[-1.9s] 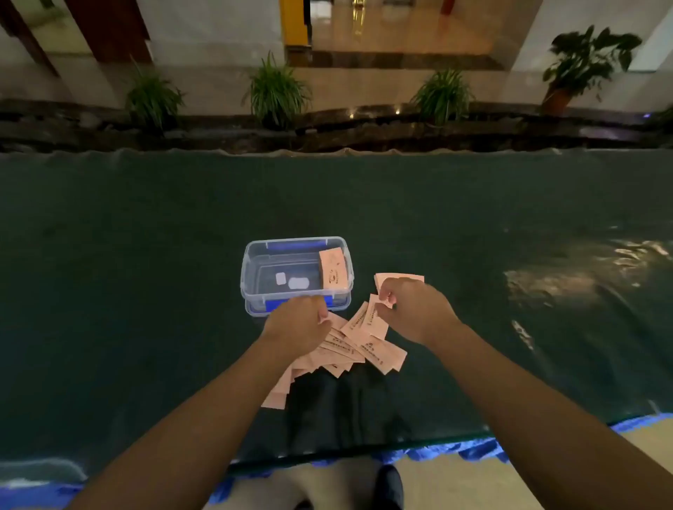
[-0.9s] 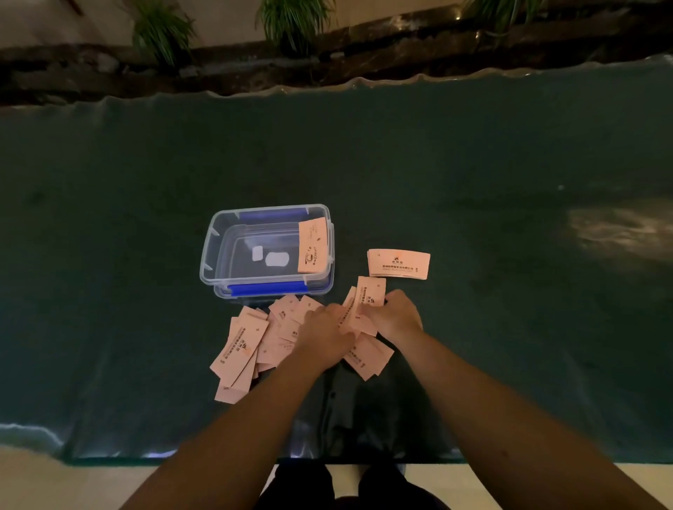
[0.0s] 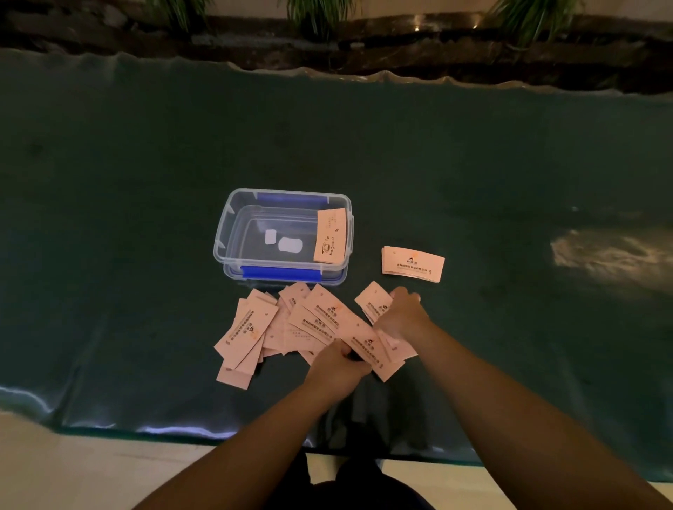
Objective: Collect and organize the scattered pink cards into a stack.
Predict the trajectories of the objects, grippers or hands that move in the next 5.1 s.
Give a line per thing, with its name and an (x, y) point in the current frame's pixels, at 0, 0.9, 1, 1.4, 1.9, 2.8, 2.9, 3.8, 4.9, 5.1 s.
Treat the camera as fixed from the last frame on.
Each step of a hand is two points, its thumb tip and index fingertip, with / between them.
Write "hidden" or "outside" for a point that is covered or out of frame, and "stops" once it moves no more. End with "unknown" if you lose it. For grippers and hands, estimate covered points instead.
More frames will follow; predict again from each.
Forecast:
bunch of pink cards: (376, 310) (374, 326) (373, 325) (348, 319) (327, 328) (344, 323) (338, 319) (353, 334) (347, 329) (344, 329)
left hand: (369, 365)/(374, 354) (385, 359)/(385, 345) (381, 357)/(379, 347) (331, 348)/(301, 348) (325, 353)/(294, 345) (323, 344)/(304, 335) (328, 346)/(319, 340) (337, 356)/(326, 343) (264, 343)/(234, 313) (267, 341)/(236, 317)
right hand: (375, 333)/(392, 299) (377, 336)/(383, 322) (374, 333)/(377, 320) (345, 317)/(345, 299) (324, 344)/(320, 312) (335, 319)/(335, 307) (328, 315)/(326, 305) (341, 342)/(341, 324) (329, 333)/(328, 313) (326, 333)/(323, 312)

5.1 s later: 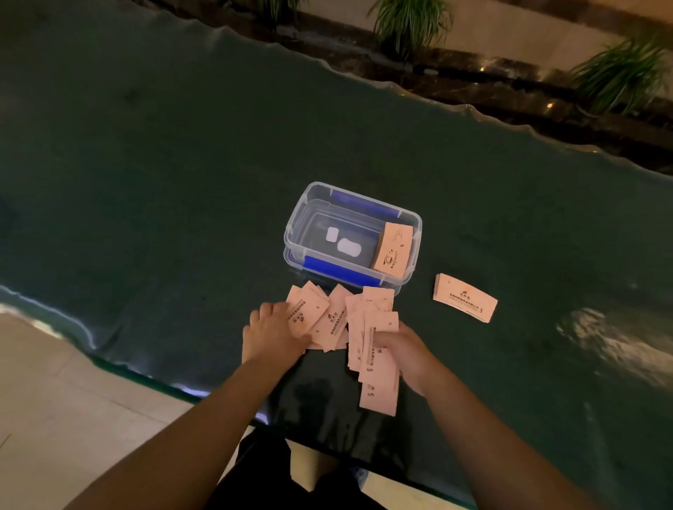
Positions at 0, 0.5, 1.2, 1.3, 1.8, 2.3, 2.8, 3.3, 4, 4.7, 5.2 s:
bunch of pink cards: (373, 342) (366, 359) (368, 363) (359, 361) (357, 353) (365, 343) (350, 344) (334, 337) (370, 347) (370, 368) (364, 385)
left hand: (310, 334)/(284, 302) (334, 352)/(328, 331) (314, 351)/(307, 328) (325, 350)/(325, 335) (319, 346)/(281, 317) (310, 357)/(288, 323) (312, 341)/(314, 324) (311, 355)/(329, 333) (308, 350)/(278, 316) (309, 332)/(305, 334) (346, 367)/(352, 385)
right hand: (371, 342)/(369, 320) (372, 362)/(363, 340) (373, 367)/(368, 341) (365, 368)/(360, 340) (359, 359)/(359, 329) (371, 347)/(367, 317) (351, 358)/(343, 327) (345, 370)/(336, 325) (370, 353)/(376, 320) (373, 372)/(366, 348) (368, 380)/(361, 353)

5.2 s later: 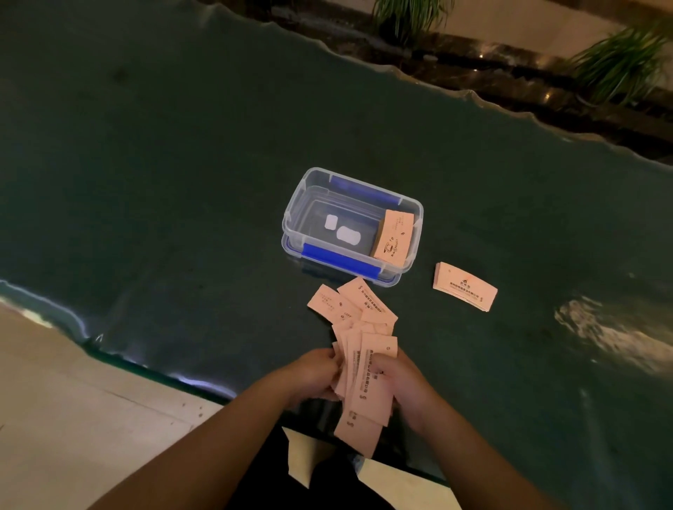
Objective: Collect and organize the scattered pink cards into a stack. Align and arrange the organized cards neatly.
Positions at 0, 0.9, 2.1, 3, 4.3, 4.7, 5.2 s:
bunch of pink cards: (365, 373) (411, 387) (400, 370) (395, 334) (498, 288) (482, 283) (479, 283)
left hand: (347, 356)/(353, 373) (355, 332)/(343, 295) (391, 333)/(385, 335) (403, 318)/(406, 301) (506, 287)/(489, 290) (483, 267)/(437, 289) (479, 264)/(423, 261)
right hand: (370, 369)/(361, 342) (420, 387)/(411, 367) (413, 379)/(414, 351) (405, 320)/(413, 290) (519, 299)/(526, 290) (500, 292)/(506, 285) (500, 288)/(505, 282)

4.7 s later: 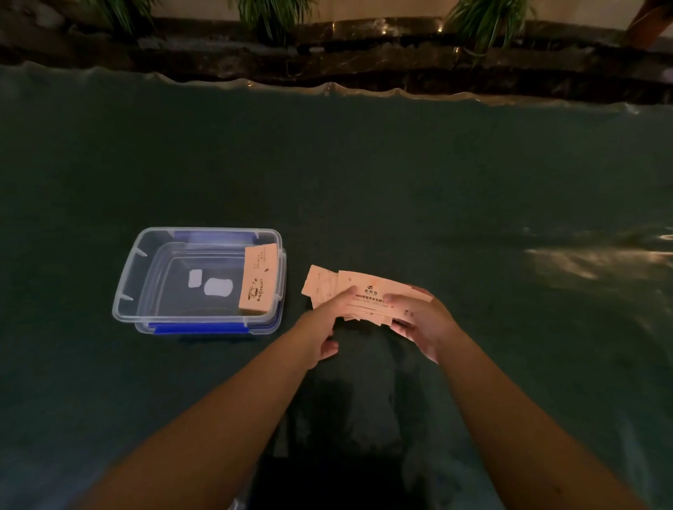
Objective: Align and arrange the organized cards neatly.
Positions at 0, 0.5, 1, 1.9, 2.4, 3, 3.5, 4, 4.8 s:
bunch of pink cards: (366, 297) (367, 296) (362, 308) (352, 342) (345, 324) (336, 337) (337, 331) (328, 333) (330, 331)
left hand: (354, 284)/(328, 315) (356, 278)/(310, 287) (356, 295)/(322, 297) (353, 345)/(356, 319) (345, 357)/(342, 295) (353, 370)/(323, 298) (355, 363)/(337, 303) (347, 376)/(325, 300) (347, 361)/(335, 310)
right hand: (383, 302)/(396, 288) (385, 296)/(396, 283) (376, 308)/(381, 300) (356, 375)/(359, 333) (350, 363)/(348, 302) (331, 373)/(348, 305) (329, 368)/(350, 296) (307, 375)/(342, 294) (317, 369)/(336, 305)

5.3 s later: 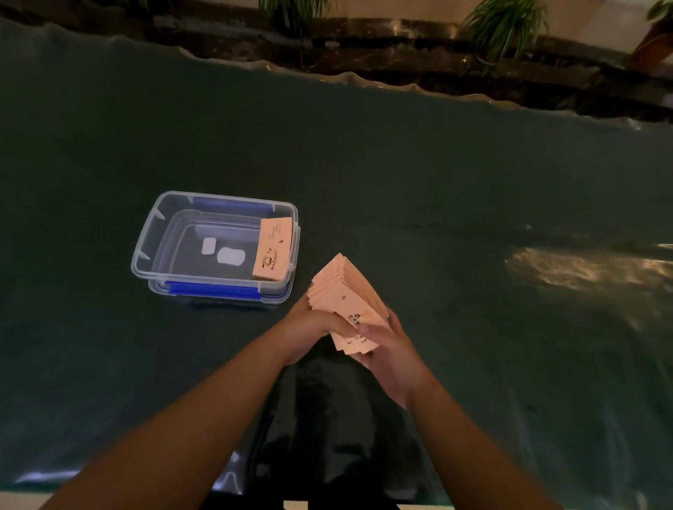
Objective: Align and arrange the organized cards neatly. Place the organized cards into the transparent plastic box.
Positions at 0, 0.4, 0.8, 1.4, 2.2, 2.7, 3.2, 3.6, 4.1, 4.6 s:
bunch of pink cards: (348, 303) (372, 309) (355, 320) (355, 324) (357, 323) (358, 321) (359, 321) (337, 284) (230, 216) (193, 222)
left hand: (351, 337)/(354, 298) (354, 344)/(344, 288) (344, 354)/(330, 289) (348, 358)/(327, 286) (348, 350)/(330, 288) (345, 351)/(331, 295) (346, 355)/(334, 298) (323, 317)/(318, 268) (220, 224)/(229, 200) (189, 210)/(195, 205)
right hand: (349, 334)/(361, 305) (376, 342)/(387, 299) (363, 352)/(389, 292) (368, 355)/(393, 290) (366, 350)/(389, 301) (362, 353)/(387, 306) (359, 357)/(381, 313) (332, 341)/(347, 291) (221, 222)/(260, 183) (194, 216)/(211, 209)

